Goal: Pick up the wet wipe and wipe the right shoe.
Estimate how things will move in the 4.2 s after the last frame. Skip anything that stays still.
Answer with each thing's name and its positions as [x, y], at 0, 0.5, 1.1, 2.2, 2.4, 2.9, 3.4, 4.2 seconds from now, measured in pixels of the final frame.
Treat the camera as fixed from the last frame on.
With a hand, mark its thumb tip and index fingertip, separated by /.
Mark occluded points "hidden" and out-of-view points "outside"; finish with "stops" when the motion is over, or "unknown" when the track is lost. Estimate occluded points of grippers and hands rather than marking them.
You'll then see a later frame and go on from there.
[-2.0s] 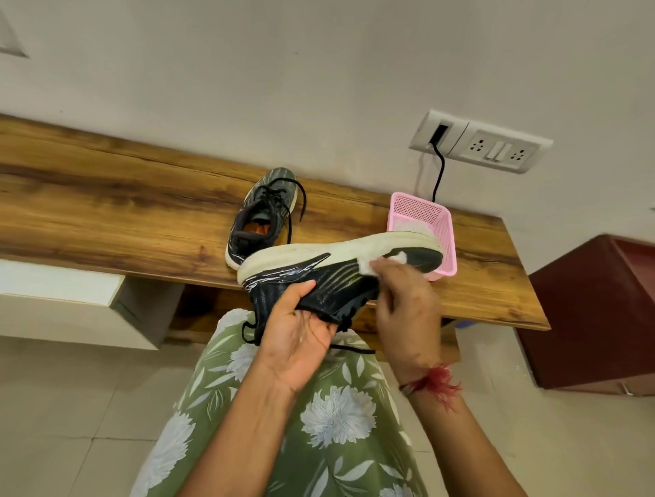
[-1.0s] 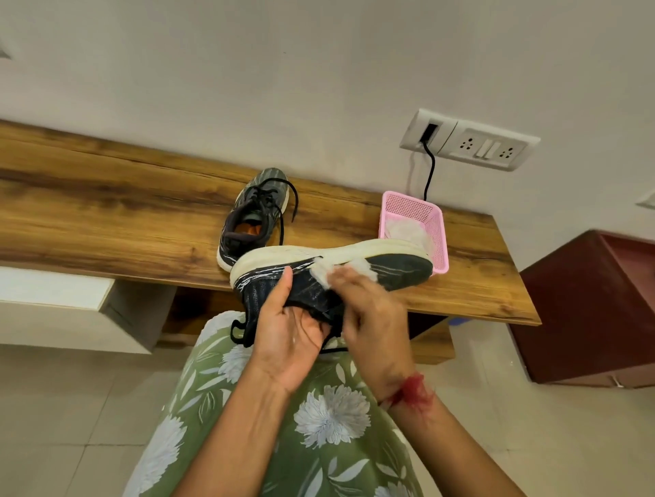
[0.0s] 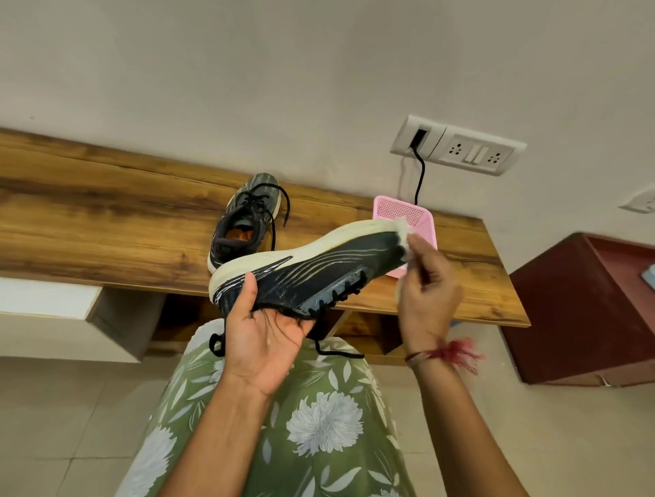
black sneaker with cream sole: [307, 275] [318, 278] [304, 280] [305, 285] [306, 285] [306, 286] [313, 284] [317, 292]
white wet wipe: [403, 238] [381, 250] [393, 257] [305, 275] [295, 288] [328, 271] [323, 277] [296, 297]
left hand: [255, 272]/[298, 263] [272, 271]/[309, 266] [282, 271]/[318, 269] [231, 273]/[313, 268] [240, 278]/[320, 273] [233, 278]/[316, 267] [232, 276]/[319, 265] [251, 280]/[312, 282]
right hand: [410, 255]/[411, 232] [392, 273]/[382, 250] [397, 262]/[391, 250] [329, 302]/[309, 278] [307, 317]/[292, 294] [342, 304]/[326, 277] [344, 306]/[328, 283] [319, 313]/[304, 297]

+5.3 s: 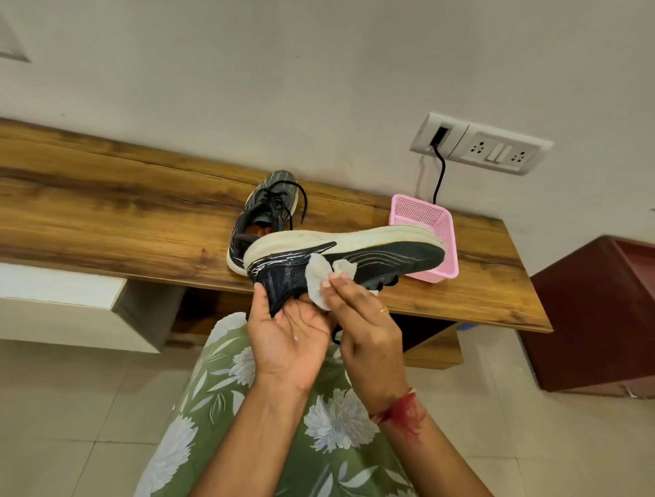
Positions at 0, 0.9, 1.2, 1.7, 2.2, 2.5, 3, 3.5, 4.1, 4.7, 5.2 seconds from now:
black sneaker with cream sole: [336, 260] [329, 268] [328, 272] [322, 272] [314, 269] [314, 270] [314, 268] [314, 265] [315, 263] [315, 267] [324, 271]
white wet wipe: [324, 276] [420, 267] [367, 260] [347, 266] [340, 268] [333, 264] [318, 268] [311, 267] [316, 268] [332, 250] [396, 274]
left hand: [266, 276]/[309, 257] [267, 271]/[301, 251] [276, 271]/[311, 254] [270, 265]/[326, 255] [285, 272]/[331, 260] [294, 279]/[333, 265] [295, 275]/[340, 265] [291, 275]/[337, 263] [292, 273]/[333, 259] [291, 274]/[328, 260] [285, 273]/[319, 250]
right hand: [353, 303]/[330, 277] [438, 270]/[442, 241] [376, 304]/[357, 271] [369, 301]/[347, 266] [367, 305]/[342, 268] [355, 295]/[334, 266] [340, 290]/[322, 267] [335, 290]/[315, 272] [345, 284]/[325, 265] [354, 282]/[330, 253] [408, 273]/[399, 245]

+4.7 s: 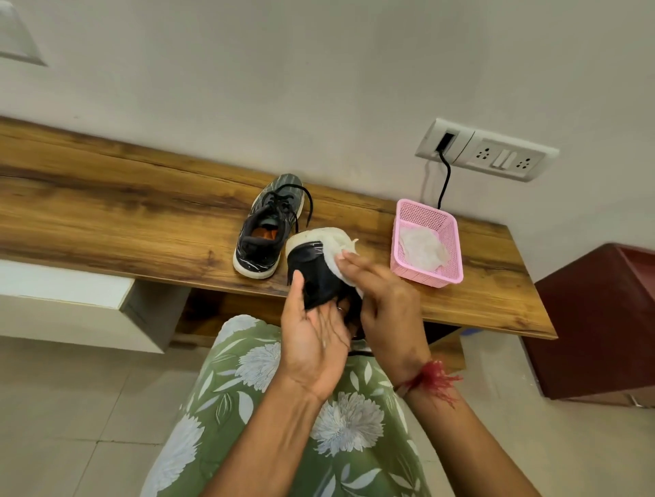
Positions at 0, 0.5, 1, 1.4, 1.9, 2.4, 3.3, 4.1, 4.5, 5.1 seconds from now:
black sneaker with cream sole: [322, 271] [332, 274] [332, 272] [332, 278] [345, 276] [352, 275] [343, 278] [327, 269] [332, 273] [323, 275]
white wet wipe: [340, 254] [403, 279] [349, 268] [361, 277] [364, 269] [344, 302] [382, 258] [316, 232] [337, 247] [362, 265]
left hand: [299, 277]/[336, 263] [293, 276]/[327, 253] [290, 277]/[326, 255] [301, 281]/[337, 261] [299, 283]/[340, 264] [293, 285]/[330, 278] [306, 279]/[348, 259] [302, 283]/[337, 271] [306, 288]/[339, 275] [300, 280]/[333, 262]
right hand: [362, 286]/[338, 257] [415, 278]/[406, 249] [373, 312]/[350, 270] [385, 299]/[354, 265] [366, 293]/[350, 271] [330, 321]/[311, 302] [390, 271]/[391, 249] [318, 271]/[306, 253] [305, 286]/[277, 267] [369, 271]/[357, 257]

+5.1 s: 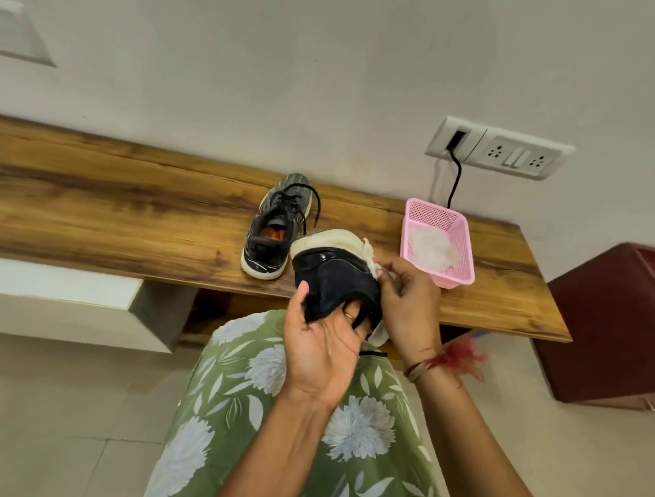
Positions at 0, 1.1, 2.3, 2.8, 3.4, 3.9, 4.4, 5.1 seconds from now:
black sneaker with cream sole: [334, 277] [334, 270] [331, 273] [348, 283] [347, 284] [369, 287] [368, 286] [364, 280]
white wet wipe: [372, 266] [371, 261] [395, 285] [423, 275] [418, 270] [467, 314] [449, 315] [446, 268]
left hand: [310, 282]/[344, 263] [306, 280]/[338, 258] [296, 280]/[328, 259] [307, 284]/[339, 262] [307, 284]/[341, 261] [309, 282]/[343, 259] [310, 286]/[345, 260] [321, 282]/[348, 256]
right hand: [380, 272]/[367, 258] [382, 272]/[367, 248] [416, 258]/[420, 236] [433, 283]/[433, 228] [453, 250]/[437, 234] [475, 307]/[469, 287] [463, 299]/[460, 287] [456, 277]/[457, 259]

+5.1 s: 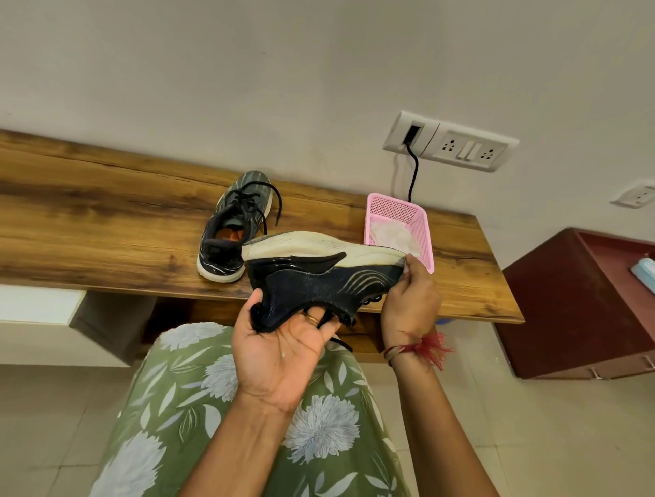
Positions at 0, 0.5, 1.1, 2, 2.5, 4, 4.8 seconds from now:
black sneaker with cream sole: [317, 279] [303, 282] [294, 279] [293, 284] [312, 288] [270, 283] [297, 290]
white wet wipe: [402, 261] [362, 262] [323, 253] [345, 249] [393, 313] [270, 241] [342, 273]
left hand: [270, 283]/[302, 254] [260, 287]/[295, 261] [260, 289]/[297, 268] [249, 290]/[280, 261] [255, 293]/[286, 267] [242, 299]/[272, 279] [273, 292]/[301, 277]
right hand: [412, 269]/[412, 252] [371, 278]/[366, 242] [335, 261]/[321, 234] [372, 236]/[365, 211] [400, 291]/[399, 286] [276, 264]/[260, 251] [353, 258]/[343, 251]

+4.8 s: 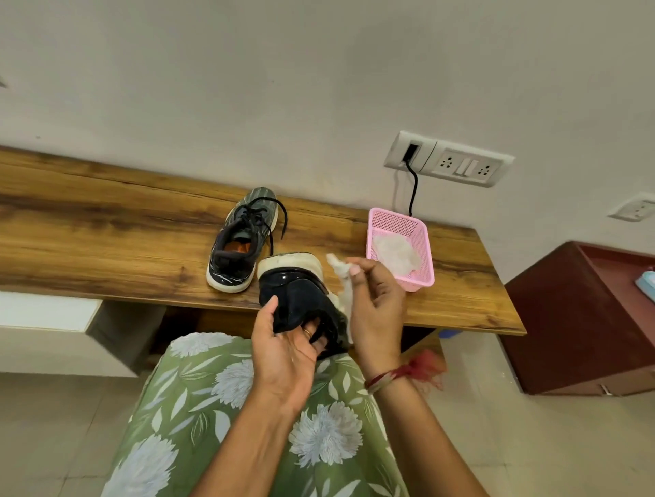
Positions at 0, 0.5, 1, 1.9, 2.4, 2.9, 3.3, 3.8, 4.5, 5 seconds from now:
black sneaker with cream sole: [302, 297] [291, 292] [308, 284] [311, 292] [312, 302] [359, 305] [312, 298] [323, 301] [297, 303] [270, 300]
white wet wipe: [344, 281] [313, 250] [337, 280] [335, 276] [360, 292] [422, 296] [406, 306] [377, 321] [377, 304] [365, 285]
left hand: [279, 298]/[306, 286] [295, 300]/[319, 289] [321, 317]/[340, 319] [323, 306]/[333, 302] [281, 302]/[324, 295] [353, 293]/[375, 290] [332, 295]/[341, 284] [328, 300]/[349, 286] [334, 306]/[337, 294] [328, 311]/[330, 305]
right hand: [354, 267]/[346, 260] [313, 267]/[301, 258] [267, 277]/[245, 268] [356, 251]/[346, 242] [394, 255]/[389, 248] [448, 257]/[445, 248] [430, 268]/[425, 258] [388, 287]/[376, 288] [384, 288]/[376, 287] [343, 313]/[344, 292]

